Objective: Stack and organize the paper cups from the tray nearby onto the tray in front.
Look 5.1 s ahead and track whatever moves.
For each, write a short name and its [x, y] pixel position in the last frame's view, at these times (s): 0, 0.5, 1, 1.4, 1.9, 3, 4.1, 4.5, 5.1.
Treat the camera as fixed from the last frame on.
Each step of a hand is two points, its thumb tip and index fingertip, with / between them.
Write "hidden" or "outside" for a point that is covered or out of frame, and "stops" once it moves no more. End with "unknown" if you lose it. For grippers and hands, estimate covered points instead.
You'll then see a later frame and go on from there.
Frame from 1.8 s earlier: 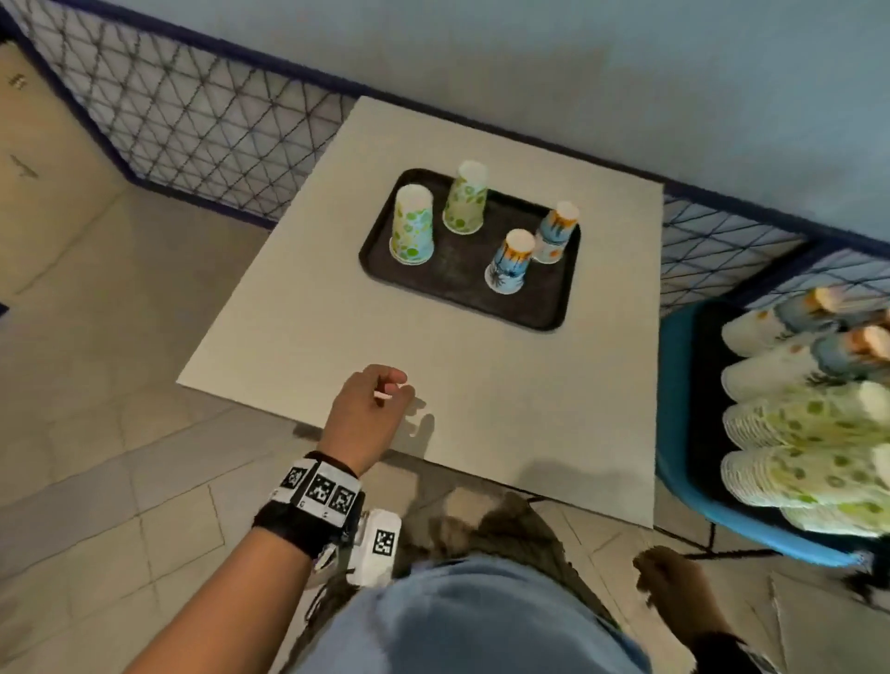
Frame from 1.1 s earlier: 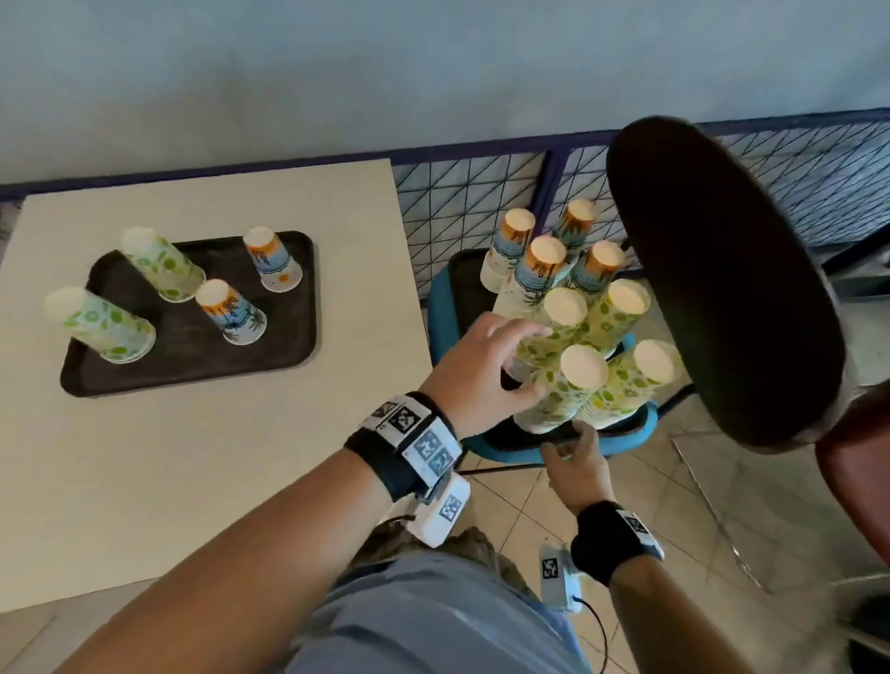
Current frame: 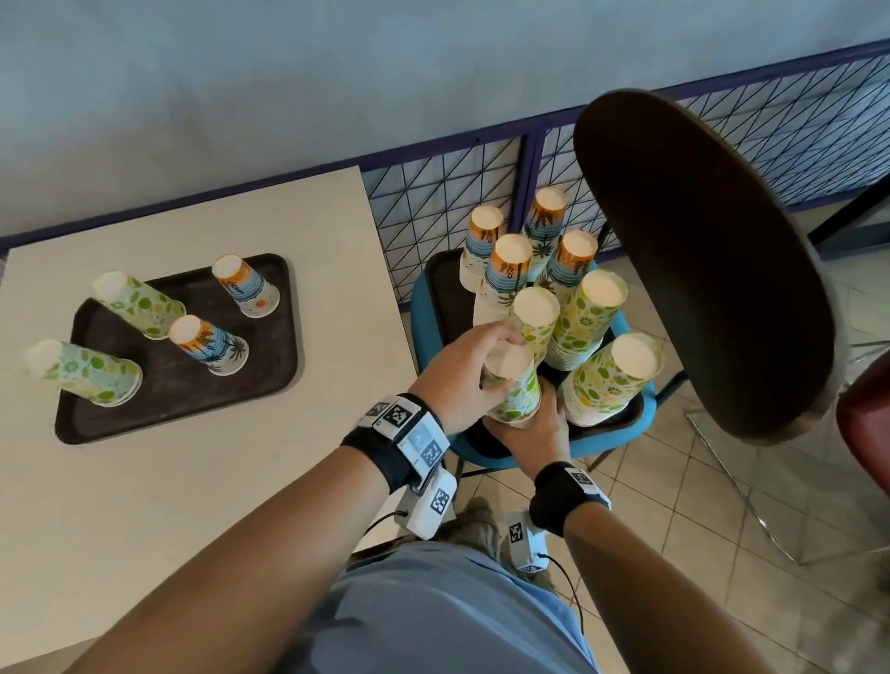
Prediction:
stack of green citrus-print paper cups: [512, 384] [504, 363] [460, 357] [459, 358] [449, 358] outside [62, 340] [82, 348] [62, 355]
stack of green citrus-print paper cups: [608, 381] [608, 381] [608, 381] [610, 378] [595, 368] [233, 254] [104, 268] [123, 278] [111, 285]
left hand: [512, 386]/[518, 341] [516, 422]/[501, 348] [482, 409]/[470, 355] [483, 406]/[471, 357] [474, 406]/[462, 357] [13, 373]/outside [53, 344]/[22, 336] [71, 356]/[40, 345] [151, 407]/[126, 384]
right hand: [485, 419]/[532, 379] [464, 426]/[503, 370] [573, 426]/[610, 420] [573, 387]/[627, 367] [558, 386]/[607, 356] [151, 296]/[206, 248] [60, 301]/[105, 253] [97, 310]/[143, 265] [216, 323]/[215, 311]

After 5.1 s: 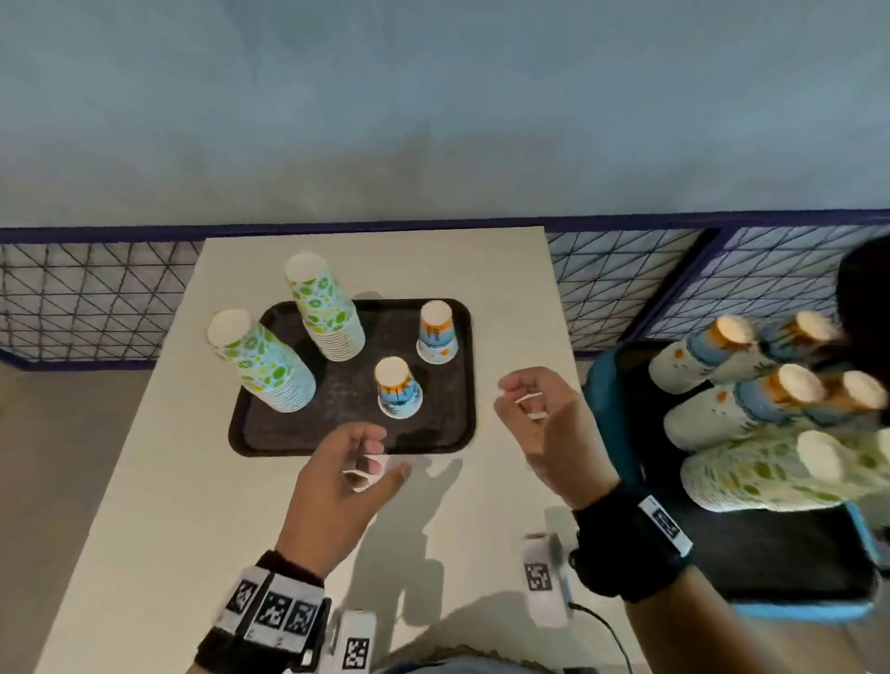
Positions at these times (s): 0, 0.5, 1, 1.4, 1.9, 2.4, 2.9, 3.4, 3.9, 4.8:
stack of green citrus-print paper cups: [762, 471] [762, 471] [787, 474] [774, 483] [801, 497] [772, 463] [803, 460] [786, 433] [437, 340] [156, 268]
stack of green citrus-print paper cups: [865, 463] [865, 463] [865, 463] [865, 463] [865, 463] [865, 463] [844, 472] [862, 519] [604, 335] [297, 220]
left hand: [405, 472]/[387, 441] [795, 516]/[812, 448] [847, 522]/[862, 457] [845, 513]/[831, 457] [827, 553]/[757, 449] [830, 523]/[767, 462] [850, 517]/[801, 463] [850, 508]/[772, 444] [498, 403]/[452, 345] [239, 307]/[201, 283]
right hand: [501, 403]/[503, 390] [804, 552]/[828, 555] [735, 524]/[784, 498] [732, 508]/[772, 479] [776, 526]/[782, 480] [875, 529]/outside [801, 483]/[848, 465] [804, 537]/[840, 499] [558, 403]/[592, 338] [261, 265]/[310, 213]

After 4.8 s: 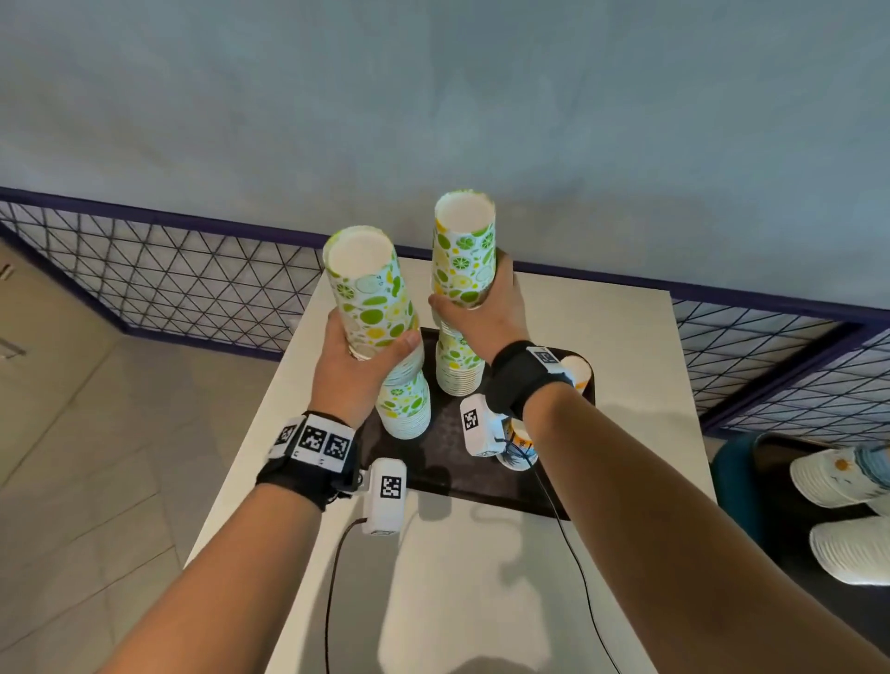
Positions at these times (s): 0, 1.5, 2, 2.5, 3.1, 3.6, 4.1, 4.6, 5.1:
stack of green citrus-print paper cups: [373, 299] [366, 345] stops
stack of green citrus-print paper cups: [463, 258] [445, 306] stops
stack of palm-print paper cups: outside outside outside [877, 530] outside outside [882, 519] [821, 515] [640, 452]
stack of palm-print paper cups: outside outside outside outside outside outside outside outside [816, 462]
left hand: [416, 341]/[375, 309] [789, 579]/[783, 520] outside outside outside outside outside outside/[848, 530] [717, 529]/[656, 452]
right hand: [433, 300]/[482, 255] [857, 616]/[869, 610] [862, 597]/[888, 570] [856, 566]/[884, 538] outside outside outside outside [779, 478]/[791, 444]

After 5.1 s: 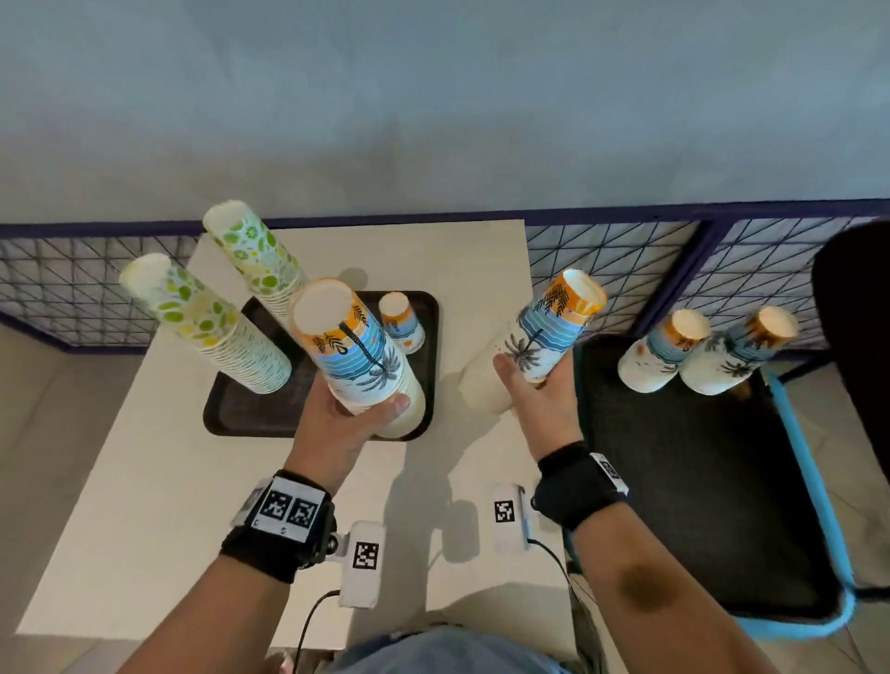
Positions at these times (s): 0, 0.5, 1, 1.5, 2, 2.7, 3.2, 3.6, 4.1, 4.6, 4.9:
stack of palm-print paper cups: [356, 356] [313, 305] [331, 340] [331, 353] stops
stack of palm-print paper cups: [533, 341] [395, 239] [388, 304] stops
stack of palm-print paper cups: [662, 350] [662, 350] [662, 350] [662, 350] [662, 350] [629, 351] [635, 367] [640, 373] [627, 353] [626, 370] [609, 377]
stack of palm-print paper cups: [737, 350] [737, 350] [737, 350] [737, 350] [737, 350] [737, 350] [737, 350] [737, 350] [737, 350] [724, 341] [713, 361]
left hand: [410, 407]/[378, 354] [348, 348]/[317, 309] [358, 371]/[337, 339] [350, 399]/[320, 382] [489, 421]/[477, 411] [677, 368]/[655, 304] [672, 366]/[647, 318] [659, 383]/[612, 350] [676, 376]/[662, 351] [665, 393]/[662, 367] [647, 401]/[646, 377]
right hand: [496, 360]/[525, 330] [360, 268]/[399, 246] [368, 321]/[400, 295] [406, 339]/[434, 309] [602, 397]/[622, 383] [619, 373]/[646, 335] [618, 391]/[653, 353] [621, 395]/[654, 356] [690, 397]/[710, 376] [695, 361]/[739, 333] [687, 382]/[724, 351]

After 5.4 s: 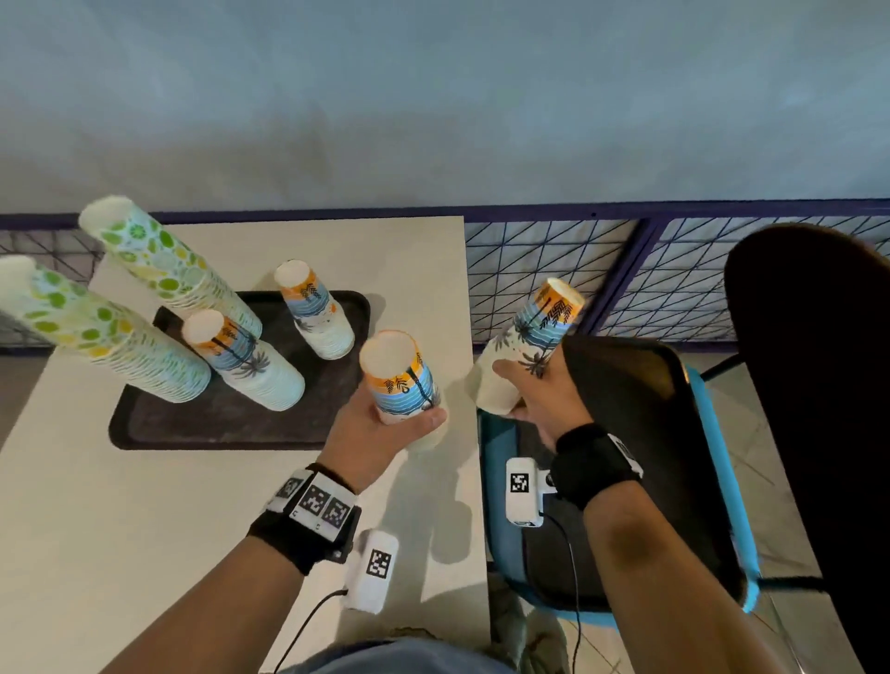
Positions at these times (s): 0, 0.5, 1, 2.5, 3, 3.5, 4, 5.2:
stack of green citrus-print paper cups: [216, 306] [216, 306] [216, 306] [216, 306] [216, 308] [217, 310] [217, 313] [213, 349]
stack of green citrus-print paper cups: [146, 250] [146, 250] [146, 250] [146, 250] [146, 250] [146, 250] [177, 252] [180, 295]
stack of palm-print paper cups: [313, 308] [313, 308] [313, 308] [305, 331] [307, 356] stops
stack of palm-print paper cups: [402, 386] [128, 282] [197, 301] [209, 325] [206, 305] [195, 314] stops
stack of palm-print paper cups: [528, 345] [303, 202] [273, 241] [255, 273] [249, 301] [220, 306] hidden hidden
left hand: [442, 416]/[422, 383] [173, 309]/[166, 279] [224, 327]/[199, 288] [215, 341]/[210, 275] [216, 320]/[212, 260] [165, 309]/[132, 203] [62, 321]/[47, 261] [43, 308]/[38, 235]
right hand: [495, 369]/[519, 336] [267, 241]/[309, 204] [261, 281]/[297, 237] [249, 269]/[246, 223] [247, 300]/[239, 252] [182, 253]/[208, 192] [71, 239]/[55, 182] [76, 279]/[56, 247]

